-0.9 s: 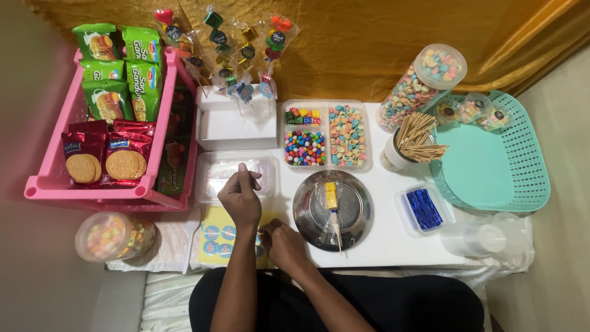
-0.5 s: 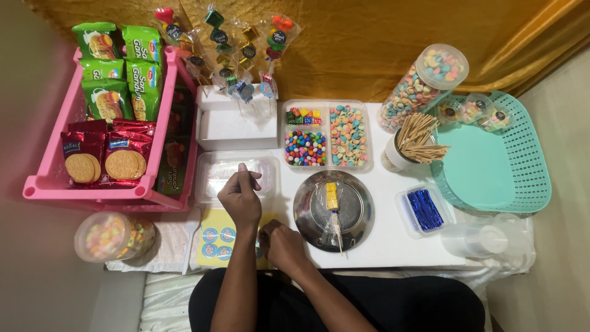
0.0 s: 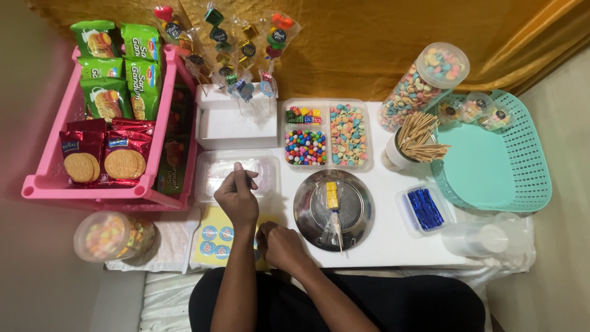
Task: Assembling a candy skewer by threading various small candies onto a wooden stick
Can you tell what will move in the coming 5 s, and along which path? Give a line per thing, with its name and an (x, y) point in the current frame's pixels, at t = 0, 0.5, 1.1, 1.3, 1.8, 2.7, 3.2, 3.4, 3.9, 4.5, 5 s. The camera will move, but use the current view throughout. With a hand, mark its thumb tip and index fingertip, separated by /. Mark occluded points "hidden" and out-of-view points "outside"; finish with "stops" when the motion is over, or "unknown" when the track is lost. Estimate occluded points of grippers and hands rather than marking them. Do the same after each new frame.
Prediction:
wrapped yellow candy skewer: (334, 208) (334, 208) (334, 208) (334, 208) (331, 205) (332, 204) (333, 203) (334, 204) (335, 205) (339, 203) (334, 195)
round blue sticker: hidden hidden (316, 233) (340, 197) (330, 191) (330, 193) (330, 189) (330, 190) (331, 191) (339, 191) (334, 183)
left hand: (238, 166)/(258, 177) (232, 166)/(253, 177) (294, 183)/(296, 181) (331, 202)/(321, 186) (335, 206)/(324, 188) (333, 201)/(327, 197) (334, 201)/(330, 194) (335, 203)/(331, 195) (337, 205)/(335, 200) (341, 197)/(336, 189) (333, 184)/(326, 178)
right hand: (264, 243)/(265, 240) (267, 244)/(270, 242) (324, 231)/(313, 226) (344, 198)/(341, 191) (335, 190)/(331, 177) (330, 189)/(335, 180) (334, 191)/(336, 181) (337, 188)/(339, 179) (336, 192)/(334, 177) (344, 178)/(342, 174) (341, 179)/(340, 167)

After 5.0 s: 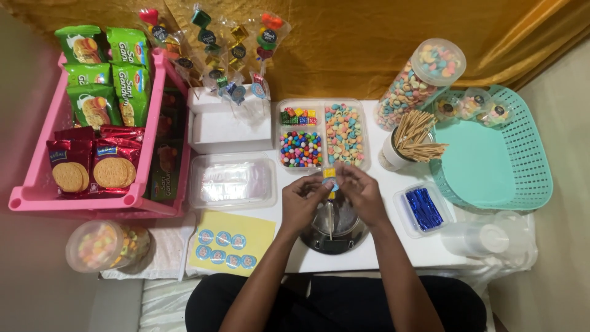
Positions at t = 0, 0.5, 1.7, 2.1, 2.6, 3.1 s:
right hand: (338, 181)/(337, 169) (341, 181)/(339, 186) (340, 183)/(337, 175) (341, 184)/(337, 178) (343, 184)/(340, 177) (341, 187)/(346, 167)

